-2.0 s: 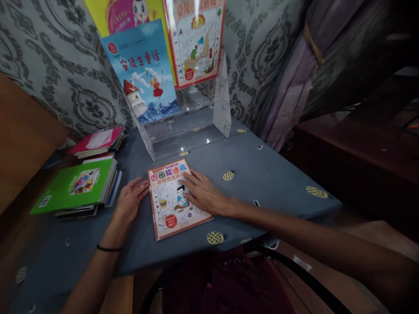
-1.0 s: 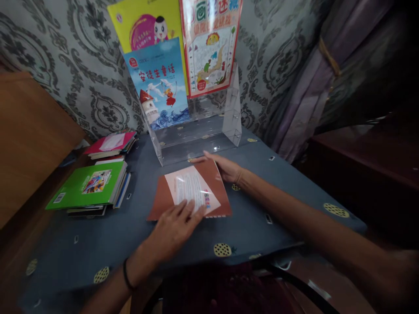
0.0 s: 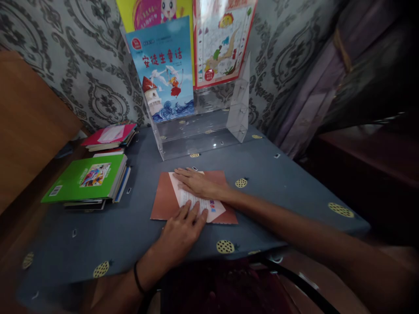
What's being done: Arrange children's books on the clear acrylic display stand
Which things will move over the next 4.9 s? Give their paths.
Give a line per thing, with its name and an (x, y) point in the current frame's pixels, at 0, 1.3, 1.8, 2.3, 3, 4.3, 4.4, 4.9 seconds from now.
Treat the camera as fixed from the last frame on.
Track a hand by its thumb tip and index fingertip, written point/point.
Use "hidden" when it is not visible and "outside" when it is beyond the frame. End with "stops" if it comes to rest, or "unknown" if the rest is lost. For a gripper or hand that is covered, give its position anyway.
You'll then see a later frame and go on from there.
brown-bordered picture puzzle book: (194, 196) (194, 196) (193, 197) (190, 186) (177, 182) (207, 104) (211, 96) (221, 87)
left hand: (193, 223)/(206, 210) (176, 221)/(178, 200) (193, 224)/(193, 204) (178, 202)/(185, 201) (149, 176)/(159, 178) (180, 102)/(181, 105) (183, 91)/(182, 95) (198, 78)/(191, 87)
right hand: (179, 185)/(171, 176) (236, 237)/(219, 226) (230, 227)/(213, 216) (220, 189)/(212, 180) (196, 174)/(191, 162) (231, 100)/(226, 98) (235, 92)/(230, 89) (247, 81)/(238, 82)

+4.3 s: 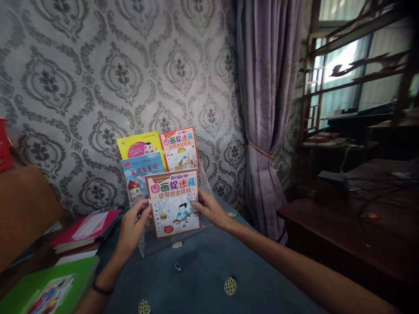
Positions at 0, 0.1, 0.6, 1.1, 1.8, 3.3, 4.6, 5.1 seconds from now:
brown-bordered picture puzzle book: (174, 203) (176, 197) (182, 191) (181, 150) (184, 154) (186, 165) stops
left hand: (152, 206)/(155, 204) (155, 198)/(155, 197) (164, 191)/(162, 192) (163, 157)/(160, 159) (168, 160)/(166, 162) (171, 169)/(169, 171) unknown
right hand: (190, 201)/(188, 196) (192, 195)/(190, 190) (199, 186)/(194, 185) (201, 148)/(201, 151) (202, 153)/(200, 152) (203, 161)/(196, 158) (202, 160)/(199, 156) (204, 162)/(200, 157)

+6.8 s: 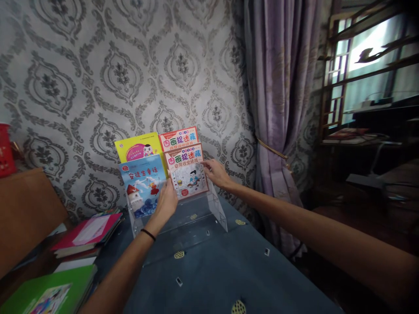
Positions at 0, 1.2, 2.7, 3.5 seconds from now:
left hand: (172, 190)/(175, 181) (174, 193)/(177, 182) (147, 250)/(150, 236) (71, 313)/(63, 297)
right hand: (204, 168)/(199, 164) (206, 170)/(201, 167) (191, 209)/(187, 202) (170, 279)/(166, 280)

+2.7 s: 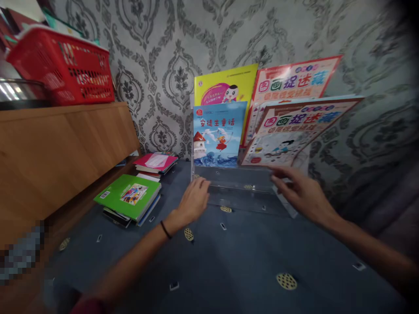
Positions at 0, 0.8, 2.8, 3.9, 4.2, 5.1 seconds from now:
pink picture book: (156, 161) (156, 161) hidden (198, 244) (185, 235) (165, 167)
left hand: (207, 193)/(211, 184) (151, 203)/(146, 193) unknown
right hand: (271, 177)/(265, 169) (223, 222)/(216, 221) (226, 223)/(219, 222) (212, 227)/(204, 216) (202, 217)/(196, 211) (188, 163)/(186, 156)

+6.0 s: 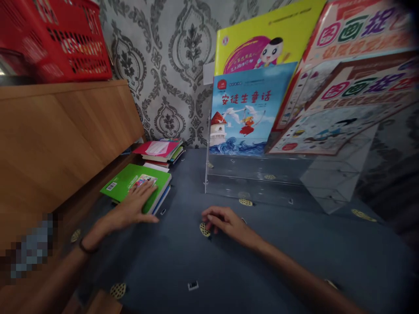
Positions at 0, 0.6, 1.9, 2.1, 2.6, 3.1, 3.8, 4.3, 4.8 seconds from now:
green Journey to the West book: (136, 186) (135, 189) (143, 203) (141, 200) (124, 185) (159, 232) (249, 307) (248, 303) (241, 299)
left hand: (157, 211)/(158, 185) (141, 212)/(143, 188) (145, 221)/(141, 195) (143, 214)/(141, 190) (123, 184)/(128, 173) (141, 226)/(153, 192) (155, 217)/(155, 203) (160, 224)/(162, 210) (202, 234)/(206, 220)
right hand: (203, 217)/(201, 218) (181, 229)/(176, 230) (169, 210)/(173, 211) (166, 205)/(167, 204) (135, 169)/(135, 174) (184, 214)/(182, 201) (248, 251)/(242, 246) (250, 248)/(248, 254) (213, 251)/(203, 235)

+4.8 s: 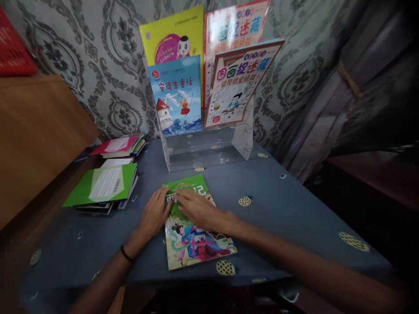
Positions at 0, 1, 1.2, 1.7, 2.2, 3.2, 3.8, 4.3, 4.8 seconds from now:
green Journey to the West book: (194, 222) (189, 206) (189, 207) (190, 206) (191, 206) (197, 214) stops
left hand: (170, 201)/(172, 190) (165, 200)/(171, 191) (167, 200)/(171, 192) (169, 198)/(166, 187) (170, 190)/(170, 192) (177, 190)/(172, 179) (233, 281)/(252, 256) (191, 228)/(197, 211) (190, 226)/(196, 212)
right hand: (178, 207)/(170, 201) (199, 205)/(199, 184) (202, 223)/(199, 198) (203, 230)/(199, 214) (208, 221)/(201, 208) (212, 195)/(206, 193) (212, 190)/(199, 196) (213, 191)/(206, 192) (172, 199)/(169, 199)

